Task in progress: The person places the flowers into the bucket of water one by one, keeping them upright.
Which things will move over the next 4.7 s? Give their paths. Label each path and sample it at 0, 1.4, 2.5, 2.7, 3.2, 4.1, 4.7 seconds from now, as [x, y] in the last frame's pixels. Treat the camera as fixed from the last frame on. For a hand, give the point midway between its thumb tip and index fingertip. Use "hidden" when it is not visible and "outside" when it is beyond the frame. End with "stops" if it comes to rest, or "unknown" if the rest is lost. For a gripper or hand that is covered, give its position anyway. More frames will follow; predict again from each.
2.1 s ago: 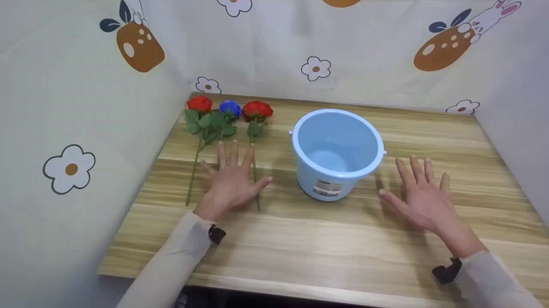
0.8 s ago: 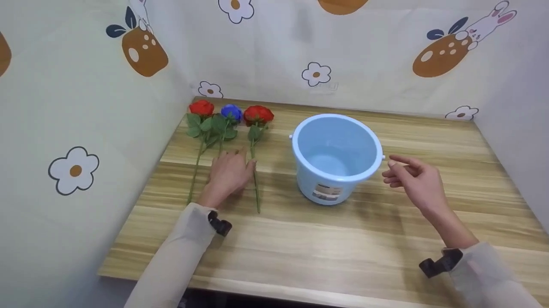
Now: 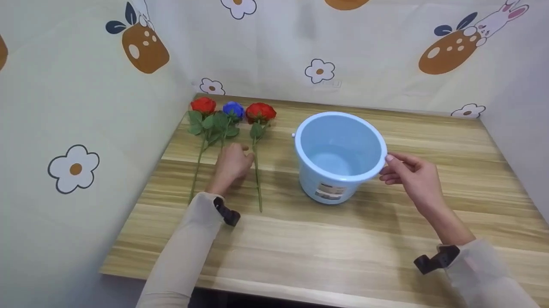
left hand: [247, 153] [249, 160] [250, 161] [250, 162] [251, 164] [256, 159] [256, 154]

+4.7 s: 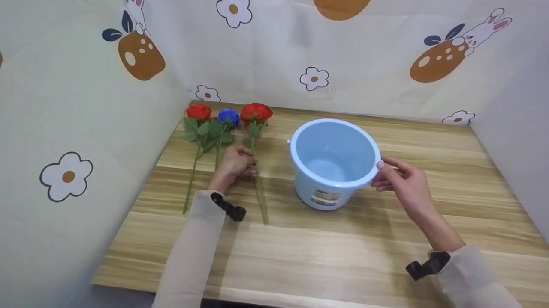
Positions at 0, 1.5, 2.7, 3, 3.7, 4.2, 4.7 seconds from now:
red rose with long green stem: [253, 151] [252, 137] [256, 129] [258, 126] [263, 121] [264, 118] [264, 113]
left hand: [252, 161] [251, 147] [255, 137] [258, 135] [264, 130] [265, 128] [265, 122]

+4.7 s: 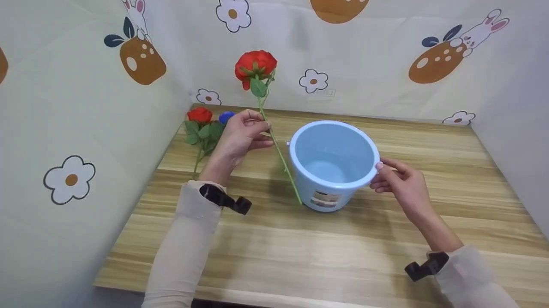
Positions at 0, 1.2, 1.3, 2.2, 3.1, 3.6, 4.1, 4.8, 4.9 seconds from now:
red rose with long green stem: [263, 115] [262, 113] [263, 112] [264, 109] [263, 105] [270, 105] [281, 106] [292, 107] [294, 107]
left hand: [265, 124] [266, 121] [266, 120] [270, 119] [271, 116] [277, 119] [284, 122] [295, 126] [296, 126]

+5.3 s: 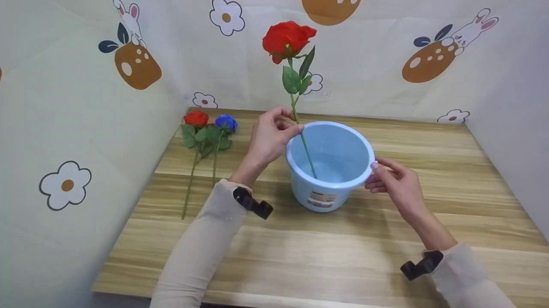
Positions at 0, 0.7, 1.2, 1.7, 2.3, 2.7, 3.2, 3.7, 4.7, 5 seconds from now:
red rose with long green stem: [295, 110] [310, 111] [323, 117] [333, 122] [339, 128] [343, 130] stops
left hand: [297, 126] [310, 129] [320, 135] [328, 142] [333, 147] [337, 151] [337, 154] stops

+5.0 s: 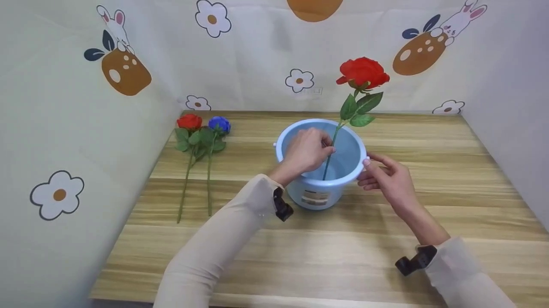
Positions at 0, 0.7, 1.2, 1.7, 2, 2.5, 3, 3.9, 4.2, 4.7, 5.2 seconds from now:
red rose with long green stem: [337, 129] [340, 129] [341, 128] [343, 128] [344, 128] [346, 130] [353, 133] stops
left hand: [331, 152] [332, 152] [333, 153] [333, 152] [333, 153] [331, 154] [334, 157] [333, 159] [330, 159] [321, 147] [305, 137]

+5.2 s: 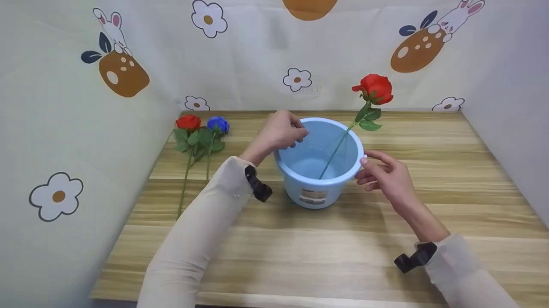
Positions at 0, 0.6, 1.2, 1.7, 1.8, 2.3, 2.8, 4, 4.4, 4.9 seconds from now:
left hand: [303, 136] [249, 127] [215, 143] [204, 151] [203, 153] [202, 160] [201, 163] [202, 168] [204, 168] [206, 165]

